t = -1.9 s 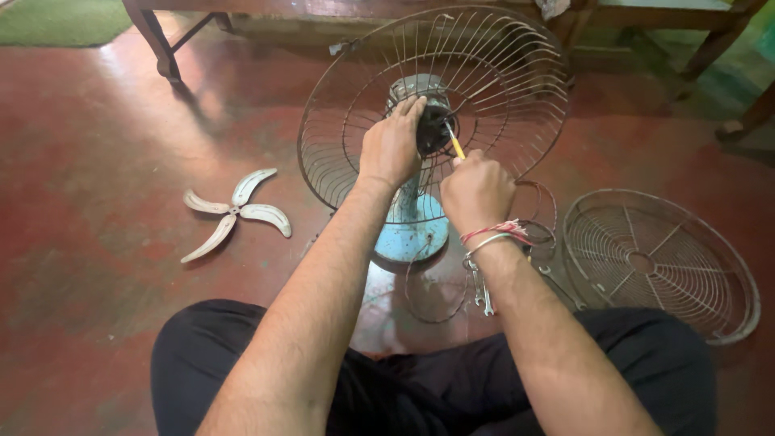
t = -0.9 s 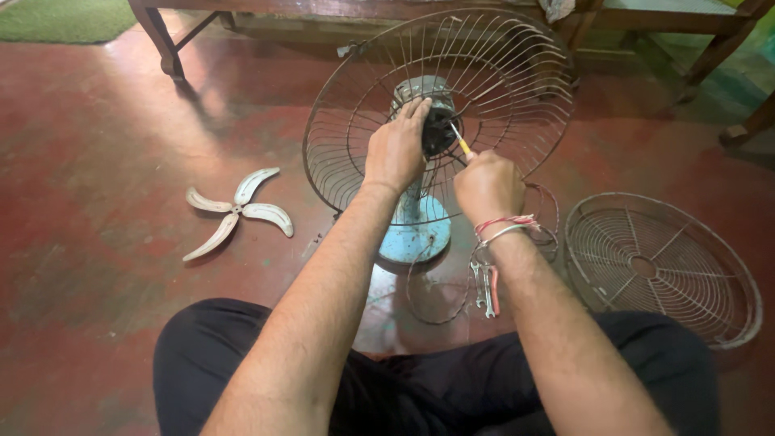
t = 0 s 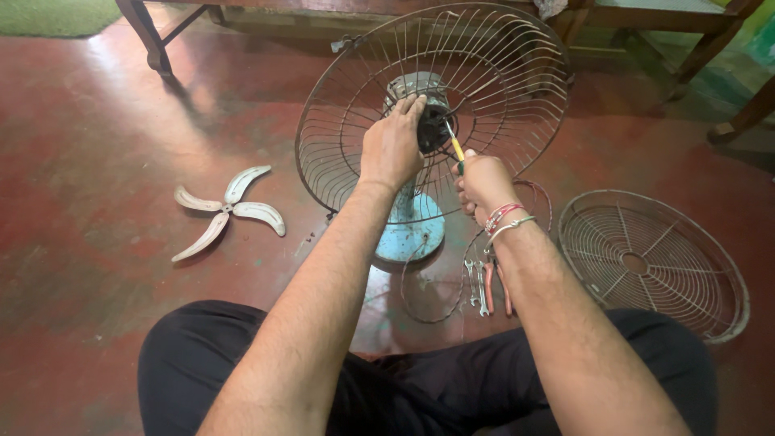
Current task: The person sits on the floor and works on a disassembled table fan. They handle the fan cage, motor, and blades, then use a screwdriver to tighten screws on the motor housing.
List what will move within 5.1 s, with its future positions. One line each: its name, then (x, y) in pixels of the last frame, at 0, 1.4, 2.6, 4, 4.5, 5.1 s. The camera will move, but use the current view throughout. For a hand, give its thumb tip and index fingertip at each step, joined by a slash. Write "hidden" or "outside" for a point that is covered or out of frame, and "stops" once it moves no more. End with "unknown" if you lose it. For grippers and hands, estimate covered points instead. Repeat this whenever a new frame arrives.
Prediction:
yellow and green screwdriver: (459, 151) (432, 156) stops
left hand: (411, 145)/(421, 96) (388, 142)/(392, 115) (386, 115)/(377, 127) stops
right hand: (469, 152)/(457, 172) (435, 178)/(439, 159) (434, 163)/(420, 171) (442, 149)/(428, 175) (434, 162)/(443, 180) (425, 172)/(443, 171)

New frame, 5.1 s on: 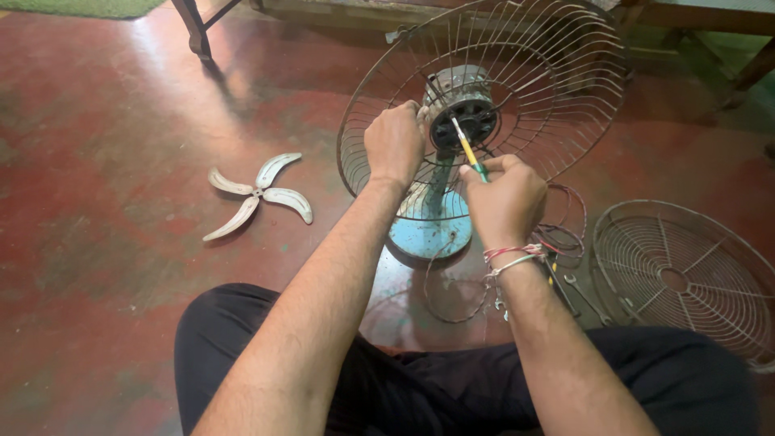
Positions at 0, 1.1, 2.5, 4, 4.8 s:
right hand: (466, 170)/(484, 171) (471, 153)/(472, 179) (477, 147)/(481, 172) (459, 160)/(462, 169) (462, 157)/(448, 173)

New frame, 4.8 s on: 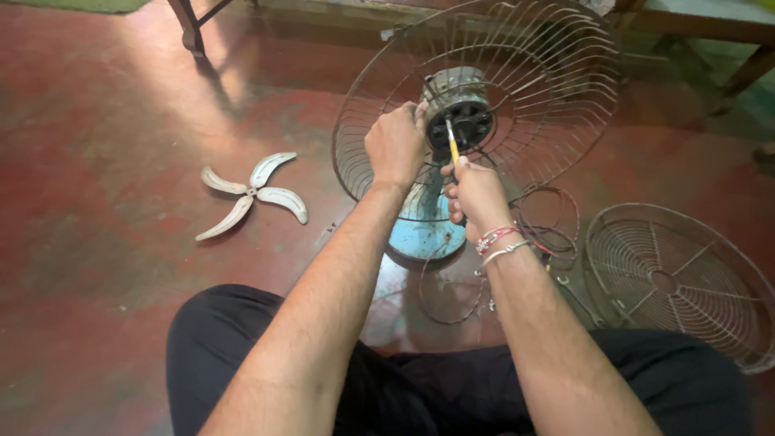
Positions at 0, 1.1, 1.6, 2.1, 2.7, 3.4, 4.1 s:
yellow and green screwdriver: (454, 151) (457, 151) (455, 145) (454, 148) (452, 148) (479, 176) (491, 185)
left hand: (422, 103)/(416, 117) (422, 104)/(415, 118) (422, 104)/(414, 119) (420, 102)/(414, 115) (421, 103)/(415, 117) (422, 107)/(414, 113) (434, 161)/(424, 142)
right hand: (459, 158)/(445, 173) (461, 158)/(451, 165) (462, 148)/(450, 162) (460, 153)/(450, 164) (461, 150)/(450, 159) (491, 185)/(468, 190) (490, 205)/(499, 196)

